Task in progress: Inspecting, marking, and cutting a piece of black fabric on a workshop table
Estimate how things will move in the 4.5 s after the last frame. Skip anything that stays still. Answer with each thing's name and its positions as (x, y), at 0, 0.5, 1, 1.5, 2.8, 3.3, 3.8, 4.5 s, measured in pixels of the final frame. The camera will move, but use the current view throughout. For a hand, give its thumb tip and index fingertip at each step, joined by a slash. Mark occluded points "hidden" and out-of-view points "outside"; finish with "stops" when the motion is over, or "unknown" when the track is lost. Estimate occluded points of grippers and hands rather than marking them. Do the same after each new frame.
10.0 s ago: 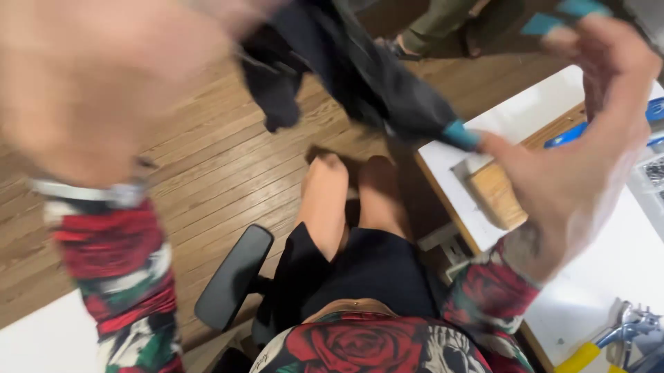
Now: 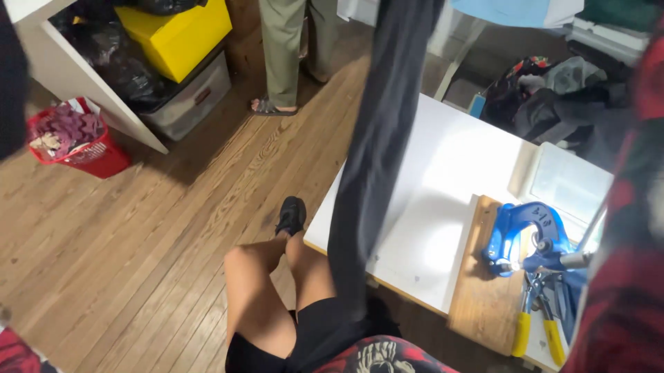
black studded pants: hidden (434, 131) (409, 204) (420, 194) (414, 240) (411, 225) (418, 218) (434, 216)

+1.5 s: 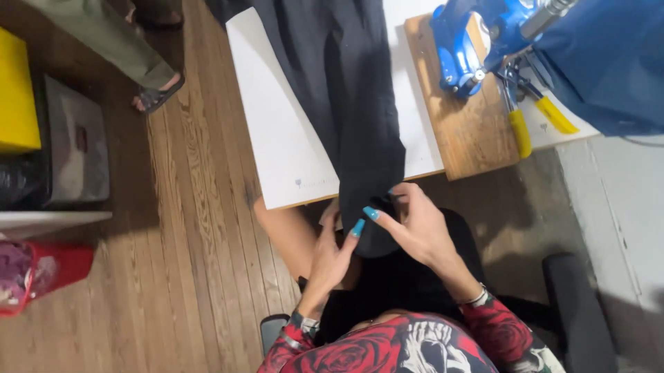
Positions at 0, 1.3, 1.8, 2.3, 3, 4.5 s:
black studded pants: (342, 73) (363, 137) (345, 129) (355, 104) (369, 89) (392, 166)
left hand: (357, 226)/(339, 207) (381, 262)/(370, 238) (394, 245)/(388, 242) (448, 307)/(447, 285) (365, 137)/(361, 103) outside
right hand: (373, 214)/(394, 193) (448, 247)/(442, 250) (437, 261)/(448, 271) (427, 261)/(423, 260) (481, 278)/(492, 274) (448, 345)/(447, 319)

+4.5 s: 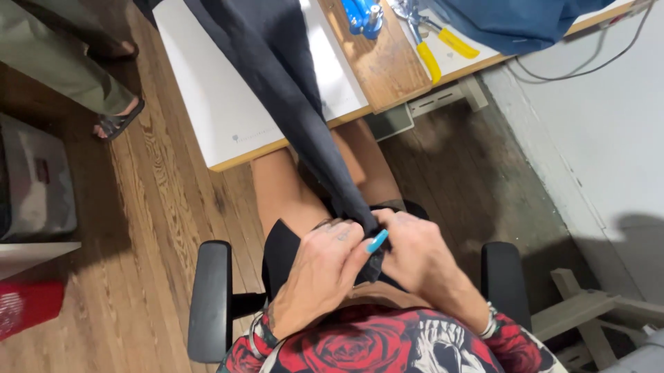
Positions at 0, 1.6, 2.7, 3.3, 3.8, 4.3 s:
black studded pants: (275, 62) (273, 68) (230, 5) outside (172, 78) (254, 205)
left hand: (368, 241)/(347, 257) (330, 270)/(329, 251) (289, 106)/(263, 114) (33, 111)/(32, 113) unknown
right hand: (371, 240)/(371, 220) (408, 288)/(392, 250) outside unknown

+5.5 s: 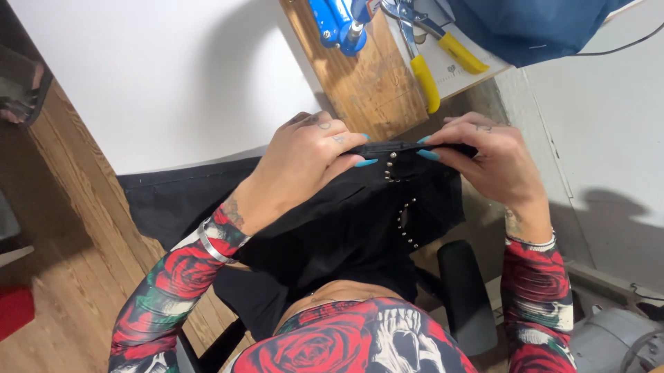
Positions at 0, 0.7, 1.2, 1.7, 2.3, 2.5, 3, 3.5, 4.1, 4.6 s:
black studded pants: (332, 218) (337, 220) (333, 219) (313, 223) (298, 216) (285, 216) (259, 209) (247, 203) (231, 205) (223, 209)
left hand: (360, 159)/(364, 141) (361, 159)/(353, 150) (346, 171)/(343, 156) (328, 161)/(319, 161) (298, 158)/(291, 155) (281, 165)/(274, 158) (219, 170)/(213, 163) (187, 161)/(195, 164) (151, 178)/(155, 175) (126, 194)/(132, 185)
right hand: (430, 150)/(429, 141) (429, 148)/(427, 137) (406, 163)/(405, 150) (371, 157)/(369, 148) (349, 154)/(353, 139) (323, 149)/(323, 140) (273, 143)/(274, 135) (239, 148)/(240, 136) (198, 157)/(200, 146) (177, 161)/(180, 152)

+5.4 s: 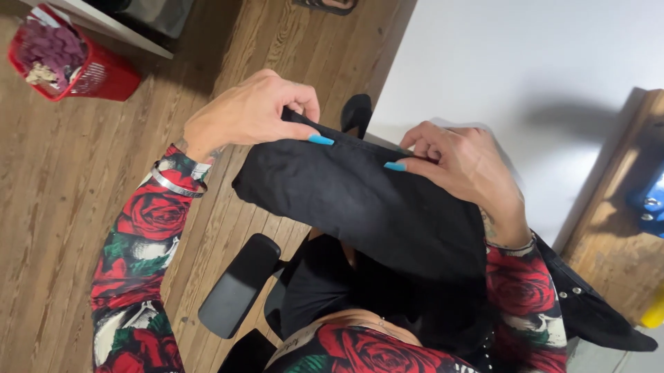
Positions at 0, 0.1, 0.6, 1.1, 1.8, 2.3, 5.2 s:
black studded pants: (410, 233) (407, 234) (404, 225) (398, 232) (389, 243) (390, 238) (370, 233)
left hand: (314, 139)/(315, 127) (319, 132)/(309, 130) (284, 139)/(270, 125) (218, 114)/(192, 103) (143, 83)/(148, 86) (92, 87)/(66, 78) outside
right hand: (397, 162)/(409, 147) (380, 162)/(391, 144) (363, 148)/(374, 146) (364, 149)/(373, 145) (361, 161)/(368, 151) (372, 147)/(375, 147) (324, 163)/(362, 161)

